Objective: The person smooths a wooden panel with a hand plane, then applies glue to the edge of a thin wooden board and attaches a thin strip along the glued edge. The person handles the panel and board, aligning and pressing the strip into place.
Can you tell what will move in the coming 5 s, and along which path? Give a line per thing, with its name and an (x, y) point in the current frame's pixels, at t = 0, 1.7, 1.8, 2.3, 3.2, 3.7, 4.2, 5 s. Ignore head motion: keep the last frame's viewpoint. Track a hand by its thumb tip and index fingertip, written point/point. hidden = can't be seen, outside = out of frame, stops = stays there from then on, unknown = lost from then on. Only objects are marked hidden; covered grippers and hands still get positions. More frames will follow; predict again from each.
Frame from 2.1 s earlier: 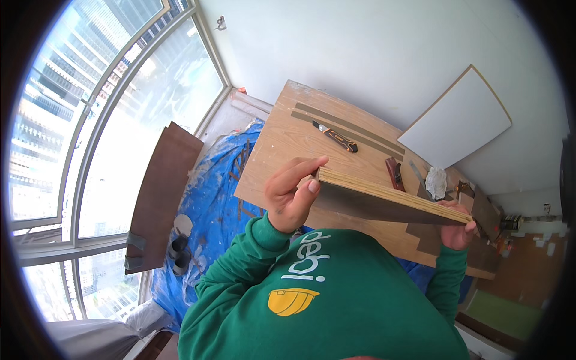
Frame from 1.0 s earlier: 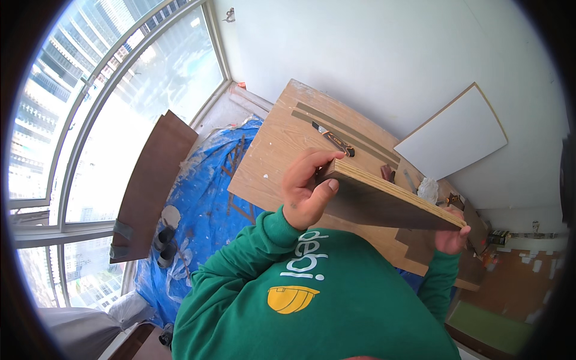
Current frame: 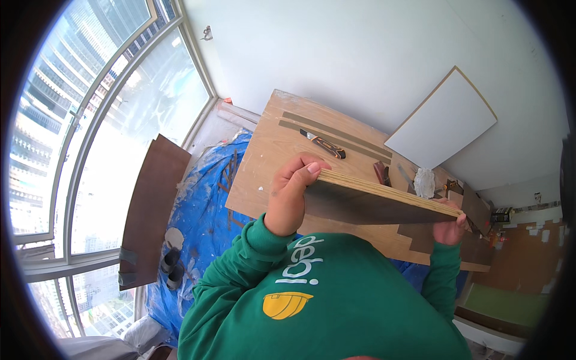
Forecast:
plywood board with dark and white faces: (378, 200) (396, 214) (397, 215) (396, 217) (379, 216) (358, 222) (354, 223) (324, 223)
left hand: (312, 170)/(326, 170) (290, 189)/(287, 179) (288, 189)/(285, 180) (281, 191)/(278, 182) (253, 191)/(278, 169) (243, 207)/(271, 182) (244, 209)/(267, 185) (218, 210)/(255, 186)
right hand: (467, 220)/(443, 206) (444, 238)/(429, 217) (450, 235)/(430, 217) (458, 217)/(437, 218) (427, 237)/(413, 218) (399, 240)/(402, 225) (399, 240)/(399, 226) (389, 233)/(386, 227)

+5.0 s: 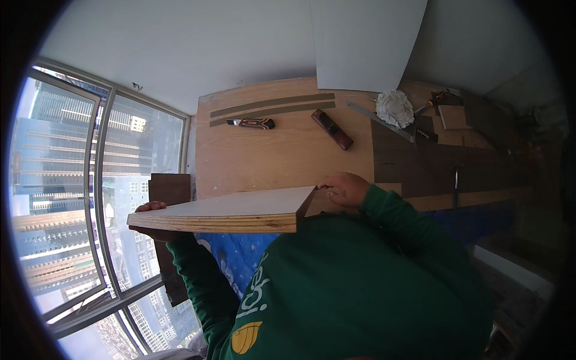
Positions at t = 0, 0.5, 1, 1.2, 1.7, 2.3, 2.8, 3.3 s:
plywood board with dark and white faces: (236, 209) (232, 211) (227, 201) (229, 194) (214, 184) (255, 177) (319, 202) (416, 211)
left hand: (131, 230)/(145, 206) (127, 228)/(141, 208) (128, 214)/(138, 202) (124, 215)/(132, 198) (126, 208)/(130, 188) (137, 198)/(150, 175) (216, 229)/(177, 182) (488, 309)/(360, 261)
right hand: (328, 195)/(325, 188) (354, 184)/(357, 187) (362, 197)/(365, 199) (365, 197)/(368, 199) (371, 211)/(374, 211) (378, 270)/(382, 273) (394, 272)/(395, 274) (452, 245)/(452, 248)

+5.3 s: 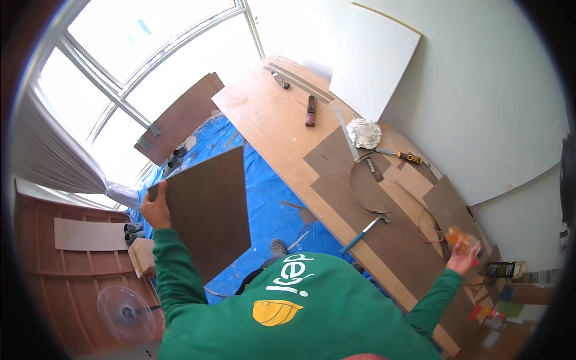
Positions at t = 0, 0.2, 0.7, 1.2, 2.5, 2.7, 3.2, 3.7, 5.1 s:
plywood board with dark and white faces: (207, 211) (193, 187) (173, 108) (201, 54) stops
plastic bottle of amber glue: (462, 241) (446, 181) (378, 106) (355, 72) (188, 19) (193, 20) (195, 20) (198, 20) (186, 19)
left hand: (161, 180)/(158, 188) (165, 178)/(160, 184) (136, 105)/(139, 108) (173, 48)/(182, 51) (200, 47)/(207, 45) (200, 46)/(208, 41) (200, 44)/(208, 40) (202, 44)/(208, 42) (204, 44)/(209, 46)
right hand: (476, 251)/(478, 244) (459, 199)/(466, 179) (384, 98)/(392, 96) (360, 68)/(361, 67) (191, 14)/(199, 17) (195, 15)/(203, 18) (197, 15)/(205, 18) (199, 15)/(208, 16) (188, 20)/(193, 19)

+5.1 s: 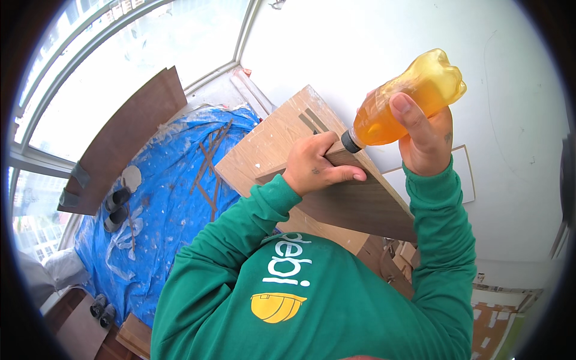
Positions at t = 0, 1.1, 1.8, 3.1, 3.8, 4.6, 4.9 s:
plywood board with dark and white faces: (356, 200) (353, 200) (351, 198) (360, 194) (369, 199) (371, 207) (370, 208)
plastic bottle of amber glue: (407, 101) (399, 101) (409, 104) (408, 97) (454, 115) (461, 231) (461, 230)
left hand: (362, 180)/(335, 155) (357, 181)/(344, 145) (362, 183)/(324, 159) (357, 182)/(341, 148) (345, 179)/(327, 147) (338, 175)/(316, 150) (339, 176)/(317, 151)
right hand: (397, 96)/(391, 90) (401, 86)/(389, 81) (402, 99)/(395, 86) (391, 95)/(386, 90) (447, 110)/(439, 102) (467, 222)/(460, 221) (465, 222)/(459, 221)

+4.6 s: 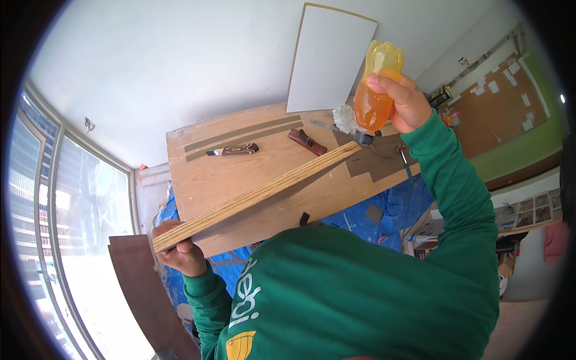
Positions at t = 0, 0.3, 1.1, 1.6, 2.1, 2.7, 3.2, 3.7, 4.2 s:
plywood board with dark and white faces: (261, 198) (260, 201) (262, 197) (259, 195) (256, 195) (241, 210) (240, 223) stops
plastic bottle of amber glue: (377, 90) (373, 92) (364, 82) (375, 80) (366, 175) (350, 172) (347, 166) stops
left hand: (188, 247)/(177, 228) (189, 248)/(178, 227) (190, 246)/(178, 227) (189, 245)/(179, 228) (182, 245)/(176, 226) (138, 280)/(154, 239) (140, 281)/(157, 244) (142, 281)/(158, 243) (137, 277)/(156, 241)
right hand: (370, 77)/(365, 81) (366, 83)/(362, 85) (351, 90)/(351, 87) (365, 77)/(364, 76) (371, 160)/(363, 166) (345, 160)/(341, 171) (342, 157)/(337, 169) (343, 156)/(338, 170) (345, 153)/(338, 164)

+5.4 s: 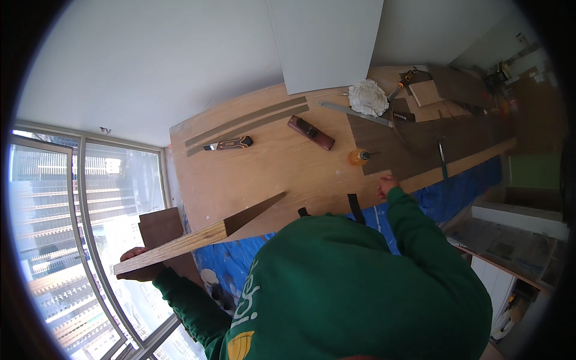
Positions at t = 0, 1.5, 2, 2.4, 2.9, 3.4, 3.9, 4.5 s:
plywood board with dark and white faces: (212, 234) (213, 244) (211, 247) (202, 239) (201, 240) (192, 250) (187, 262) (138, 329)
thin brown veneer strip: (247, 128) (247, 130) (243, 132) (209, 110) (205, 112) (95, 161) (163, 185) (154, 200)
left hand: (117, 279)/(126, 257) (129, 273)/(133, 261) (128, 273)/(136, 258) (123, 278)/(136, 252) (132, 280)/(141, 252) (151, 277)/(141, 263) (151, 288)/(126, 273) (87, 330)/(88, 321)
right hand: (378, 177)/(378, 179) (272, 120)/(270, 116) (268, 123)/(264, 119) (247, 121)/(252, 126) (179, 96)/(177, 83) (128, 128)/(129, 110) (155, 183)/(163, 172) (163, 192)/(129, 192)

